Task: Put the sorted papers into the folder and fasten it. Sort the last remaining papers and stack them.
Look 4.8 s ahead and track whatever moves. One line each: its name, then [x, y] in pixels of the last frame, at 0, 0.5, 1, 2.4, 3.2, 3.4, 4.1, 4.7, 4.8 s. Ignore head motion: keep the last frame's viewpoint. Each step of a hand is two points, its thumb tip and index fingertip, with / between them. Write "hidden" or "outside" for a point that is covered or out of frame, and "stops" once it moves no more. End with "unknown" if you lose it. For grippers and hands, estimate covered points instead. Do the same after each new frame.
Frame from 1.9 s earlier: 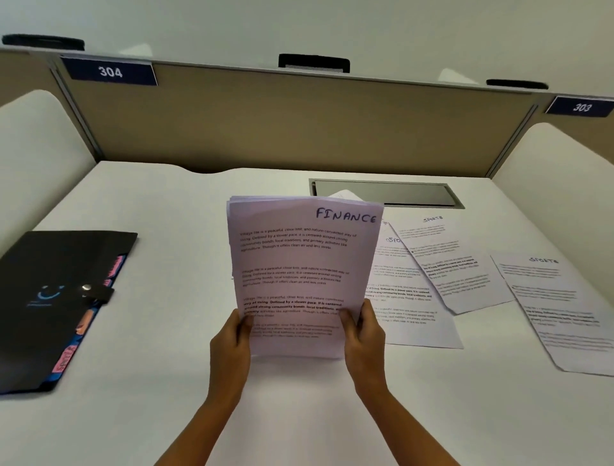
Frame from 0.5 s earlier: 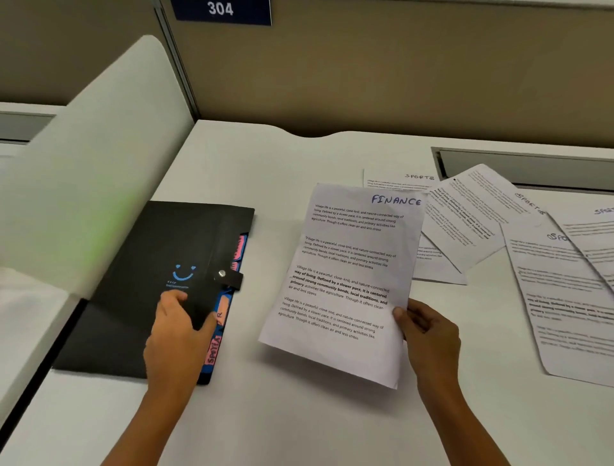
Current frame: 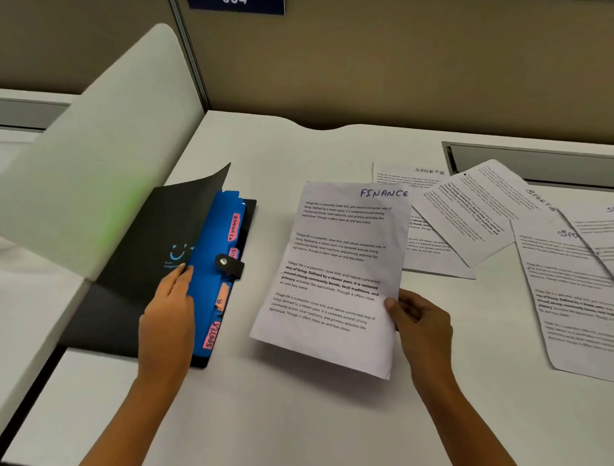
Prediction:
stack of FINANCE papers: [338, 274] [260, 254] [255, 275] hidden hidden hidden hidden hidden hidden
black smiley folder: [161, 274] [153, 265] [148, 267] [171, 270] [179, 249] stops
SPORTS paper sheet: [574, 296] [574, 296] [574, 296] [574, 296] [574, 296] [565, 295] [500, 307] [533, 277] [516, 272]
left hand: [189, 302]/[187, 277] [177, 286]/[179, 255] [169, 285]/[168, 254] [208, 291]/[213, 275] [323, 280]/[327, 274] [387, 296]/[394, 291] [482, 353]/[484, 343] [469, 312]/[474, 310] [483, 301]/[479, 301]
right hand: [387, 299]/[389, 288] [311, 271]/[307, 263] [299, 291]/[295, 285] [230, 247]/[222, 252] [530, 311]/[524, 293] [563, 330]/[573, 313] [580, 349]/outside outside outside

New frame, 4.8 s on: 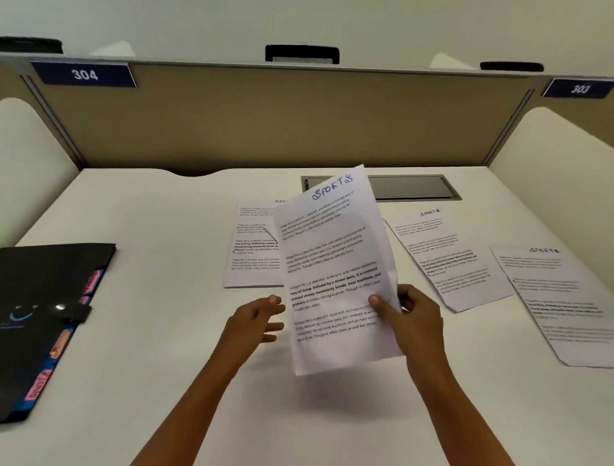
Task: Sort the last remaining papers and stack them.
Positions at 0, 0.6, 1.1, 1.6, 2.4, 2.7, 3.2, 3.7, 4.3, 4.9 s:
SPORTS paper sheet: [338, 272] [302, 283] [296, 291] [290, 311] [244, 283] [229, 277] hidden hidden hidden hidden
SPORTS paper sheet: [445, 257] [447, 255] [423, 288] [428, 289] [312, 289] [298, 297] [288, 323] [335, 300] [395, 307] [388, 330]
SPORTS paper sheet: [561, 303] [561, 303] [561, 303] [561, 303] [561, 303] [561, 303] [561, 303] [561, 303] [529, 305] [518, 294]
left hand: [275, 297]/[282, 298] [272, 284]/[270, 282] [268, 291]/[267, 290] [251, 304]/[248, 294] [250, 315]/[247, 298] [226, 305]/[242, 303] [236, 323]/[235, 308] [303, 298]/[297, 285] [381, 300]/[373, 288] [371, 322]/[367, 313]
right hand: [372, 294]/[383, 292] [424, 291]/[430, 276] [401, 317]/[398, 313] [445, 312]/[476, 311] [362, 294]/[357, 305] [339, 312]/[339, 313] [332, 333]/[346, 316] [496, 315]/[503, 300] [547, 309]/[553, 298] [554, 282]/[551, 281]

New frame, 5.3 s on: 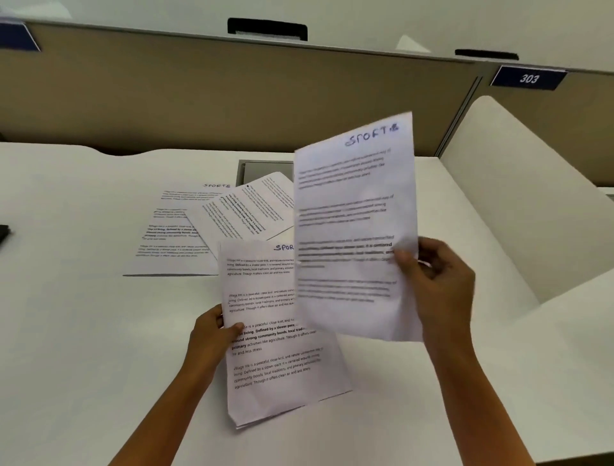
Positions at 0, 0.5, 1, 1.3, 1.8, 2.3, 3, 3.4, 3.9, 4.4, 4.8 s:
SPORTS paper sheet: [357, 231] [260, 337] [243, 334] [183, 301] [113, 307] [139, 314] [148, 334] [155, 350] [152, 350] hidden hidden
SPORTS paper sheet: [245, 211] [245, 211] [245, 211] [245, 211] [233, 218] [239, 224] [246, 257] [249, 259] [251, 229] [145, 337] [151, 356]
left hand: [243, 326]/[240, 308] [209, 324]/[222, 322] [195, 326]/[198, 308] [123, 309]/[128, 290] [47, 333]/[53, 312] [69, 328]/[76, 307] [76, 349]/[85, 327] [98, 349]/[101, 348] [94, 358]/[92, 353] [62, 345]/[101, 360] [106, 362]/[102, 355]
right hand: [396, 250]/[404, 244] [308, 323]/[313, 311] [312, 300]/[312, 281] [282, 260]/[273, 244] [245, 267]/[247, 249] [233, 277]/[241, 254] [267, 294]/[293, 289] [270, 297]/[299, 284] [305, 255]/[306, 254] [232, 340]/[233, 339] [221, 329]/[231, 322]

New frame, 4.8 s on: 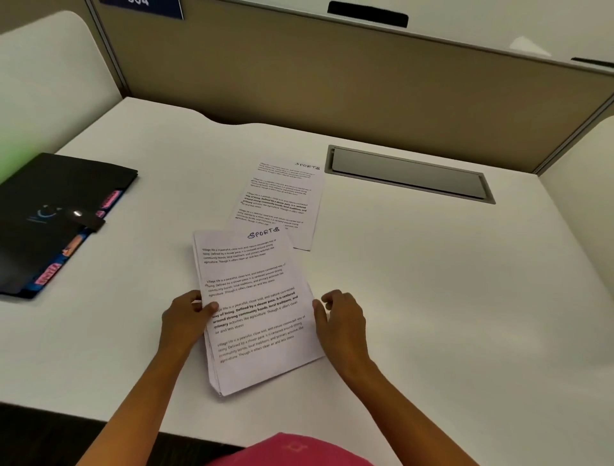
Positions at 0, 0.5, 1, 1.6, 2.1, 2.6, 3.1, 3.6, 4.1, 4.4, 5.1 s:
SPORTS paper sheet: [259, 307] [206, 272] [173, 255] [174, 262] [190, 266] [186, 273] [179, 239] hidden hidden hidden hidden
SPORTS paper sheet: [278, 200] [280, 200] [275, 232] [277, 231] [283, 232] [307, 205] [261, 248] [269, 215] [274, 220] [273, 220] [275, 233]
left hand: [218, 304]/[212, 297] [162, 274]/[159, 264] [141, 254]/[144, 244] [137, 263]/[140, 253] [146, 269]/[146, 259] [139, 275]/[142, 264] [194, 262]/[196, 247] [205, 217]/[221, 224] [210, 180]/[222, 176] [198, 180]/[214, 177] [206, 222]/[215, 222]
right hand: [318, 299]/[325, 296] [290, 250]/[299, 225] [305, 282]/[315, 274] [339, 258]/[336, 251] [284, 252]/[321, 248] [344, 228]/[343, 227] [309, 253]/[303, 265] [306, 246]/[314, 226] [318, 222]/[330, 211] [326, 218]/[338, 203] [333, 244]/[328, 241]

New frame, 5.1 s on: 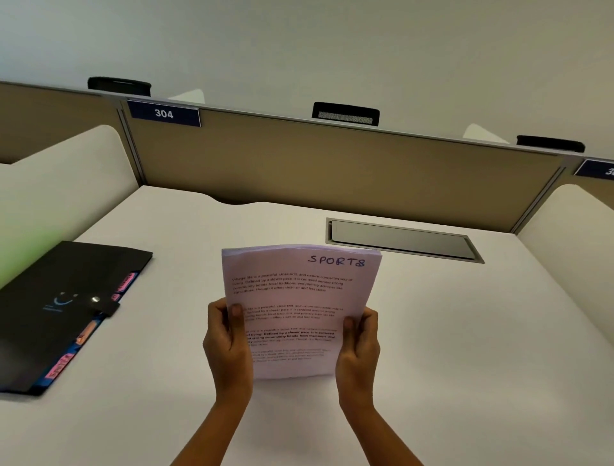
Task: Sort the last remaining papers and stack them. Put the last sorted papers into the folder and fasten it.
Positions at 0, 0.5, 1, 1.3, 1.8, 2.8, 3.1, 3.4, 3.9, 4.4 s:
black smiley folder: [58, 309] [58, 309] [58, 309] [58, 309] [58, 309] [41, 302] [40, 308] [35, 306] [20, 298] [11, 297]
SPORTS paper sheet: [297, 312] [291, 306] [247, 324] [236, 304] [201, 300] [178, 296] [174, 298] [151, 289] [89, 274] [64, 271]
left hand: [235, 307]/[243, 306] [229, 318]/[237, 317] [178, 318]/[186, 317] [101, 329]/[104, 326] [65, 361]/[55, 326] [52, 377]/[42, 332] [36, 361]/[44, 315] [11, 352]/[30, 301] [1, 326]/outside [8, 325]/outside
right hand: [349, 319]/[345, 316] [340, 320]/[336, 321] [305, 335]/[302, 327] [286, 328]/[288, 319] [239, 325]/[243, 318] [210, 325]/[217, 318] [205, 327]/[212, 320] [188, 315]/[194, 309] [128, 284]/[135, 279] [103, 281]/[112, 277]

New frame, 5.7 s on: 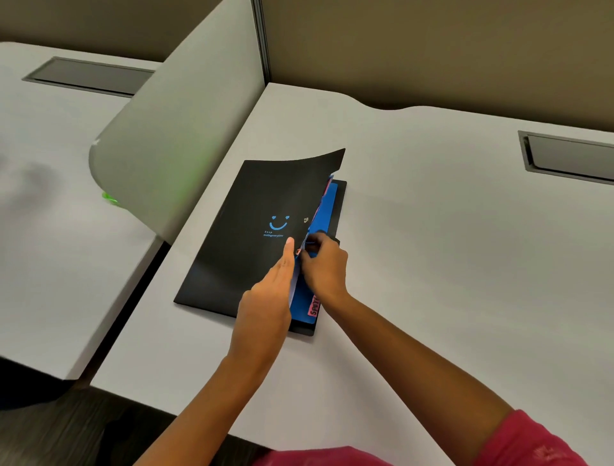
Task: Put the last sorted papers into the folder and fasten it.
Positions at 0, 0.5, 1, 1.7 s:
left hand: [299, 299]/[281, 239] [302, 301]/[302, 248] [328, 320]/[310, 285] [333, 313]/[310, 282]
right hand: [303, 244]/[311, 233] [325, 249]/[333, 233] [339, 241]/[348, 235] [321, 265]/[324, 244]

